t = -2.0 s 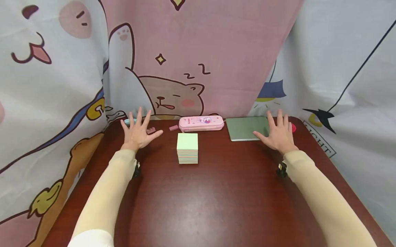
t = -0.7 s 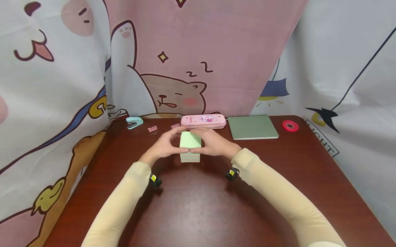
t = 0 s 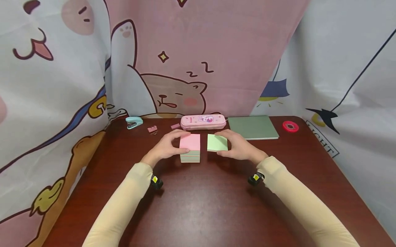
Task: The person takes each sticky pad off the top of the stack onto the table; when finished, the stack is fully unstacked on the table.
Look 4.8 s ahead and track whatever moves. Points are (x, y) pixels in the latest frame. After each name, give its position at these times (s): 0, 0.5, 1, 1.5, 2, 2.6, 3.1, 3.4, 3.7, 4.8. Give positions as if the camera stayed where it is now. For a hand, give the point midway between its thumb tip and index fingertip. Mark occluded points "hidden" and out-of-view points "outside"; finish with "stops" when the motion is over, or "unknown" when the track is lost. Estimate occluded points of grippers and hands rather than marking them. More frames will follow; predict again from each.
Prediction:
green sticky pad: (217, 143) (210, 153) (210, 154) stops
pink sticky pad: (191, 142) (191, 142) (191, 142) (191, 142) (189, 141) (220, 143) (229, 153) (228, 153) (228, 154) (223, 153)
right hand: (220, 144) (213, 155) (212, 155) (210, 148) (191, 141) (223, 144) (232, 153) (232, 153) (230, 152) (198, 145)

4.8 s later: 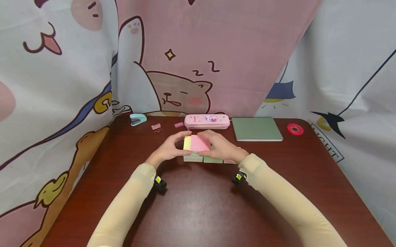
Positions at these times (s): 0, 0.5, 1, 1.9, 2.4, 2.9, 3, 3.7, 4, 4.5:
pink sticky pad: (200, 143) (236, 146) (253, 154) stops
yellow sticky pad: (187, 143) (187, 143) (187, 143) (187, 143) (187, 143) (194, 144) (194, 143) (232, 143) (258, 148) (273, 154)
right hand: (202, 144) (239, 147) (256, 154) (254, 154) (222, 145) (198, 145) (198, 145) (237, 144) (262, 148) (278, 155)

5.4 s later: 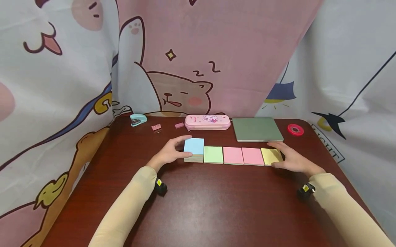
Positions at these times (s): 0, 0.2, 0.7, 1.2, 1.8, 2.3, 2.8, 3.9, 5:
blue sticky pad: (194, 145) (194, 145) (194, 145) (194, 146) (205, 147) (208, 162) (201, 178) (193, 174) (193, 174)
right hand: (274, 154) (260, 149) (209, 147) (201, 147) (212, 148) (216, 164) (208, 179) (205, 175) (200, 147)

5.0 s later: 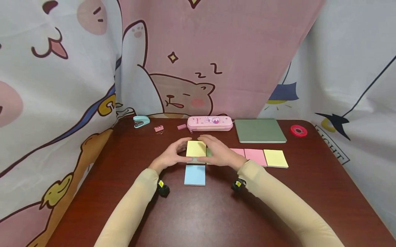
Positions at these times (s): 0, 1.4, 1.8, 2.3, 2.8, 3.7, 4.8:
yellow sticky pad: (196, 149) (218, 174) stops
green sticky pad: hidden (196, 151) (196, 151) (196, 151) (196, 151) (196, 151) (219, 155)
right hand: (202, 148) (224, 175) (224, 178) (223, 178) (225, 178) (207, 154) (222, 159)

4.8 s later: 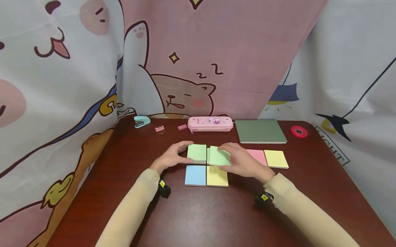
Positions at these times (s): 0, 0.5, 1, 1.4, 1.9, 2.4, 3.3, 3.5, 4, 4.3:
green sticky pad: (220, 156) (246, 173) (244, 178) (240, 176) (240, 177) (236, 177) stops
green sticky pad: (197, 152) (197, 152) (197, 152) (197, 152) (197, 152) (197, 152) (197, 152) (197, 152) (225, 146) (247, 158)
right hand: (223, 159) (249, 178) (248, 183) (244, 181) (243, 181) (229, 163) (201, 154) (201, 153) (231, 149) (253, 161)

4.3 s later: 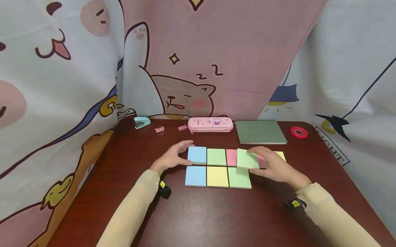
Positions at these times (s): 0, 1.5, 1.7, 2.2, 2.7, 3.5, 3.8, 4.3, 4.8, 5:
green sticky pad: (247, 158) hidden (262, 179) stops
blue sticky pad: (197, 154) (197, 154) (197, 154) (197, 154) (197, 154) (197, 154) (197, 154) (198, 154) (227, 148) (247, 152)

